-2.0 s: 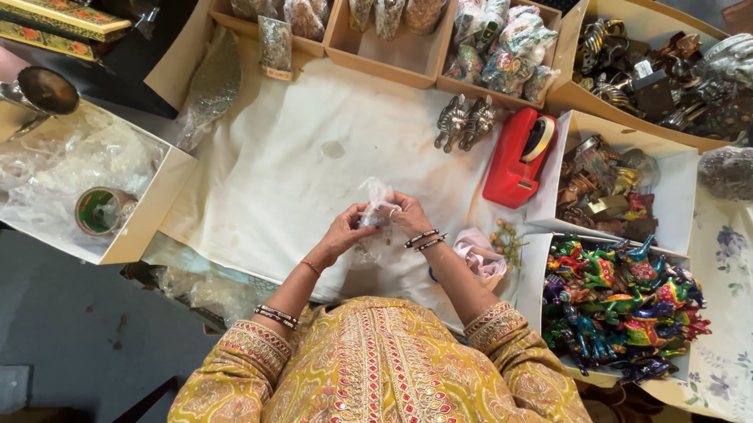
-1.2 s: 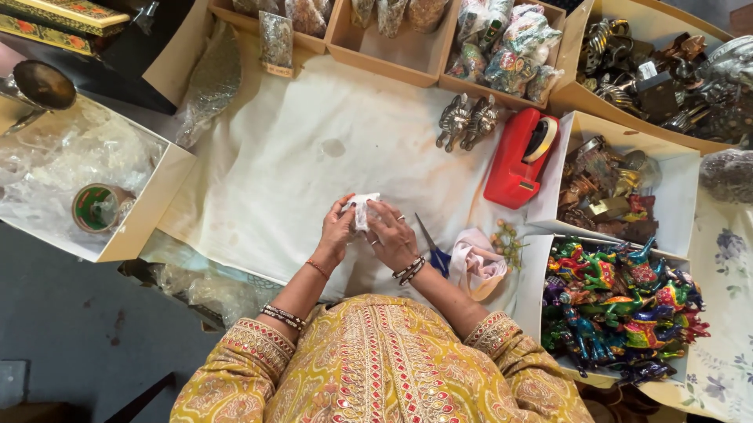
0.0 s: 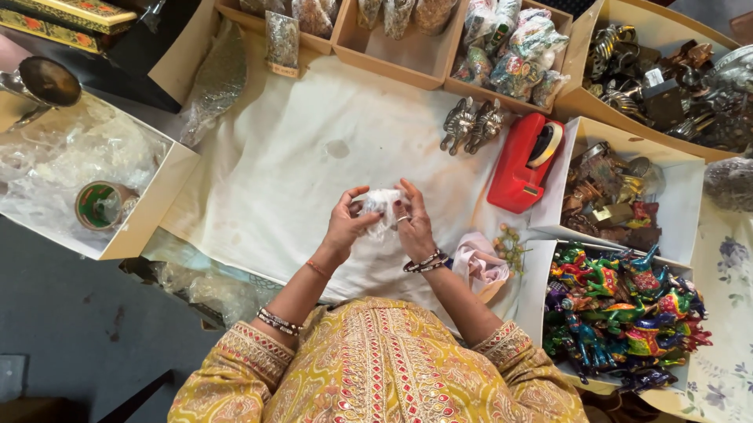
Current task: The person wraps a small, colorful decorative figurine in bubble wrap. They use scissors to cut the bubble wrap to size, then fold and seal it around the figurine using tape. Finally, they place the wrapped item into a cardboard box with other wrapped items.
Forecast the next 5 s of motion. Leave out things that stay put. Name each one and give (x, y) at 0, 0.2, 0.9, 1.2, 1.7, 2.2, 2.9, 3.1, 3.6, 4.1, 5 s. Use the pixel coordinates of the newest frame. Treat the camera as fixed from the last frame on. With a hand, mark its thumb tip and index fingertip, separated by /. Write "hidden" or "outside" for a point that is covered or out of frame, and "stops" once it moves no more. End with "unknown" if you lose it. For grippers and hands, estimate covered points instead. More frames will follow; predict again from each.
small colorful figurine in bubble wrap: (378, 207) (372, 204) (372, 220) (382, 214) (381, 222) (382, 229) (370, 232) (368, 232) (374, 231) (377, 218) (382, 216)
left hand: (378, 215)/(369, 188) (371, 205)/(363, 188) (354, 197)/(375, 197) (373, 231)/(376, 214) (375, 215)/(374, 217) (379, 224)/(371, 226) (361, 221)/(370, 217) (354, 228)/(355, 226) (369, 237)/(361, 221) (375, 221)/(369, 213) (374, 221)/(374, 208)
right hand: (395, 203)/(399, 185) (404, 216)/(384, 193) (385, 229)/(380, 216) (390, 218)/(389, 203) (386, 233)/(378, 226) (385, 240)/(381, 232) (376, 220)/(379, 220) (376, 223)/(379, 223) (376, 234)/(374, 211) (376, 226)/(381, 206) (381, 216)/(390, 205)

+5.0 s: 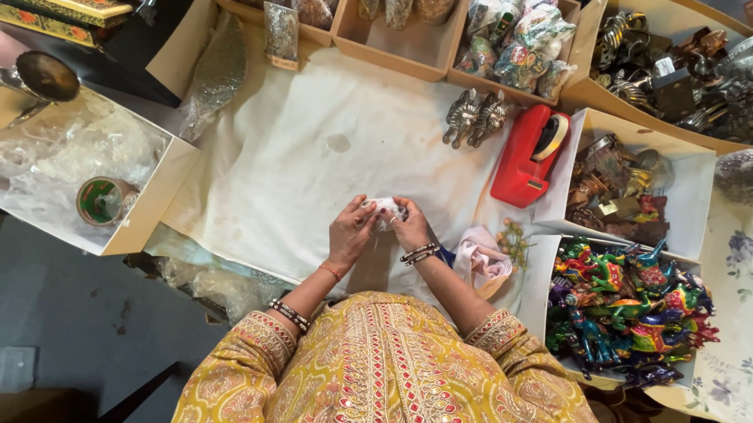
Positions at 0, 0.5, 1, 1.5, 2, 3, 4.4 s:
small colorful figurine in bubble wrap: (384, 211) (384, 208) (377, 201) (384, 205) (380, 193) (375, 189) (376, 195)
left hand: (375, 216)/(375, 204) (380, 213)/(381, 199) (377, 206)/(349, 168) (379, 207)/(375, 183) (373, 196)/(371, 175) (370, 194)/(371, 171) (366, 191)/(369, 178)
right hand: (383, 211)/(392, 200) (385, 205)/(394, 203) (385, 203)/(392, 202) (388, 204)/(398, 200) (382, 195)/(398, 191) (379, 188)/(393, 188) (537, 183)/(537, 184)

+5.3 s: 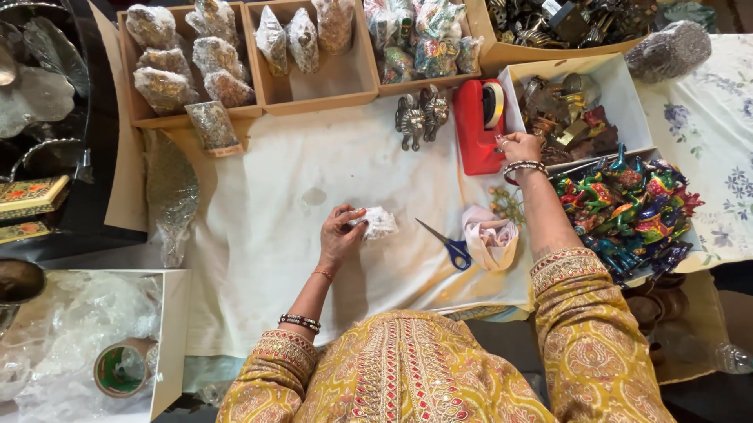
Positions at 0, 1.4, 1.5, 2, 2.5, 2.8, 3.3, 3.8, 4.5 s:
right hand: (498, 137)/(499, 142) (461, 177)/(461, 175) (421, 192)/(419, 190) (366, 218)/(373, 215) (375, 213)/(379, 212) (380, 214)/(386, 212) (369, 217)/(374, 213) (370, 217)/(376, 214) (377, 218)/(388, 212)

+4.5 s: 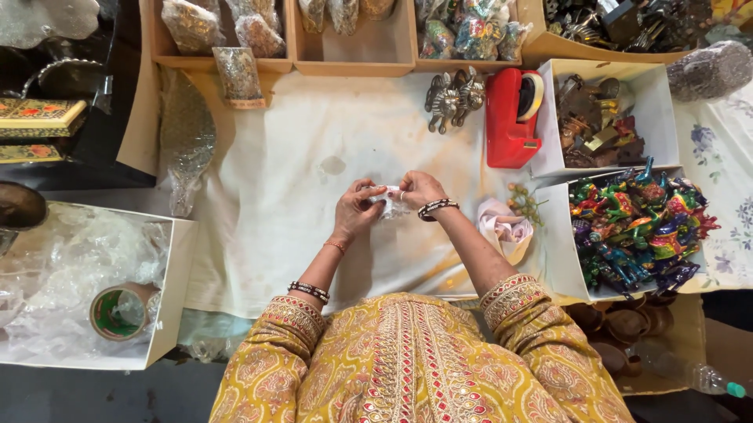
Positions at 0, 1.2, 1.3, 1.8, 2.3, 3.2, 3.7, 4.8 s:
small colorful figurine in bubble wrap: (392, 201) (397, 198) (400, 198) (387, 175) (351, 178) (360, 189) (362, 191) (434, 38)
left hand: (383, 204)/(383, 188) (405, 213)/(387, 188) (407, 215)/(386, 183) (386, 182)/(375, 174) (332, 182)/(352, 177) (332, 183)/(359, 184) (351, 193)/(361, 189) (423, 41)/(423, 33)
right hand: (393, 197)/(404, 192) (427, 196)/(425, 199) (427, 195)/(425, 199) (425, 196)/(424, 199) (425, 194)/(423, 198) (382, 193)/(381, 186) (399, 188)/(408, 163) (391, 184)/(397, 160)

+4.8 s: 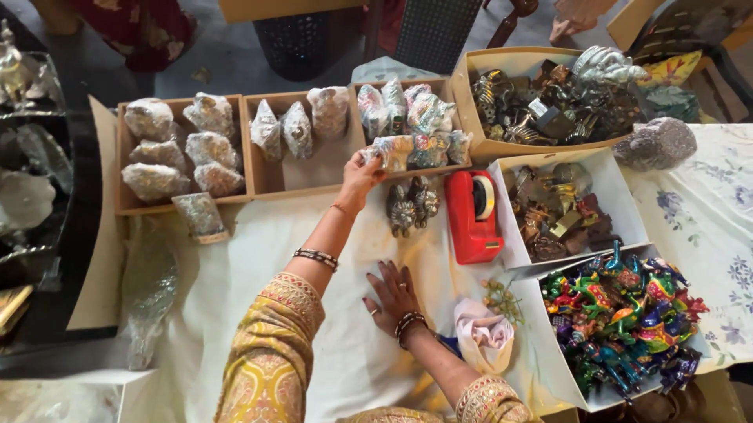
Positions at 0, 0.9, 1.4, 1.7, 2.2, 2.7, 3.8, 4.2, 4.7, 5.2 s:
teal painted horse figurine: hidden hidden hidden hidden hidden hidden (462, 358) (359, 329) stops
pale pink cloth: (484, 334) (484, 334) (484, 334) (484, 334) (484, 334) (484, 334) (484, 334) (484, 334) (479, 338) (399, 321)
left hand: (378, 157)/(378, 149) (363, 257)/(357, 234) (302, 330)/(287, 305) (307, 330)/(291, 308) (303, 329)/(289, 309) (299, 337)/(284, 319) (313, 359)/(296, 341) (323, 363)/(306, 344) (336, 366)/(321, 344) (344, 362)/(331, 345)
right hand: (368, 300)/(370, 275) (366, 301)/(369, 277) (365, 302)/(369, 280) (367, 322)/(359, 303) (380, 361)/(373, 345) (571, 344)/(569, 336) (482, 363)/(474, 346) (366, 341)/(366, 340) (471, 360)/(475, 340) (407, 335)/(401, 325)

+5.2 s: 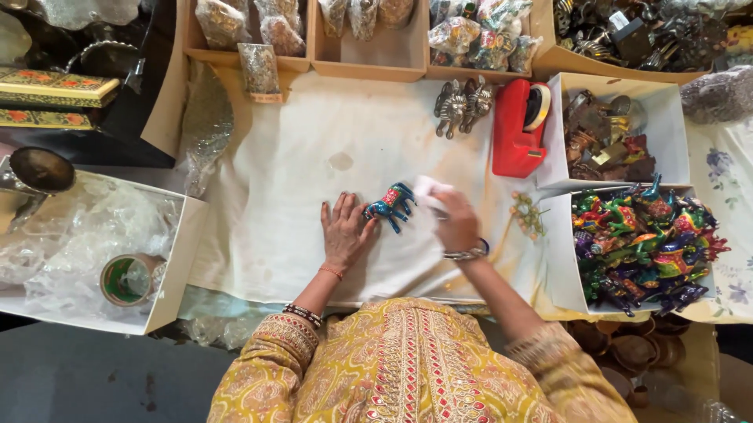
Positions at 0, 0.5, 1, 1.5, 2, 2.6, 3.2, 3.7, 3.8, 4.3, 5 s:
teal painted horse figurine: (391, 203) (376, 213) (377, 205) (383, 203) (381, 206) (382, 207) (382, 208) (367, 207) (370, 204) (363, 211) (354, 185)
pale pink cloth: (433, 195) (378, 189) (384, 169) (391, 189) (420, 217) (421, 225) (399, 204) (383, 215) (377, 207) (371, 196) (392, 201)
left hand: (374, 221)/(365, 204) (372, 221)/(362, 208) (375, 212)/(371, 198) (371, 212)/(364, 202) (370, 213)/(363, 205) (371, 215)/(363, 206) (373, 215)/(366, 205) (359, 188)/(370, 194) (362, 186)/(379, 192) (361, 190)/(375, 195) (351, 194)/(355, 172)
right hand: (437, 208)/(436, 196) (379, 194)/(383, 187) (396, 184)/(393, 171) (414, 183)/(415, 187) (424, 206)/(433, 205) (415, 225)/(411, 216) (401, 189)/(402, 190) (377, 206)/(384, 209) (368, 201)/(377, 199) (373, 173)/(369, 172) (397, 204)/(384, 188)

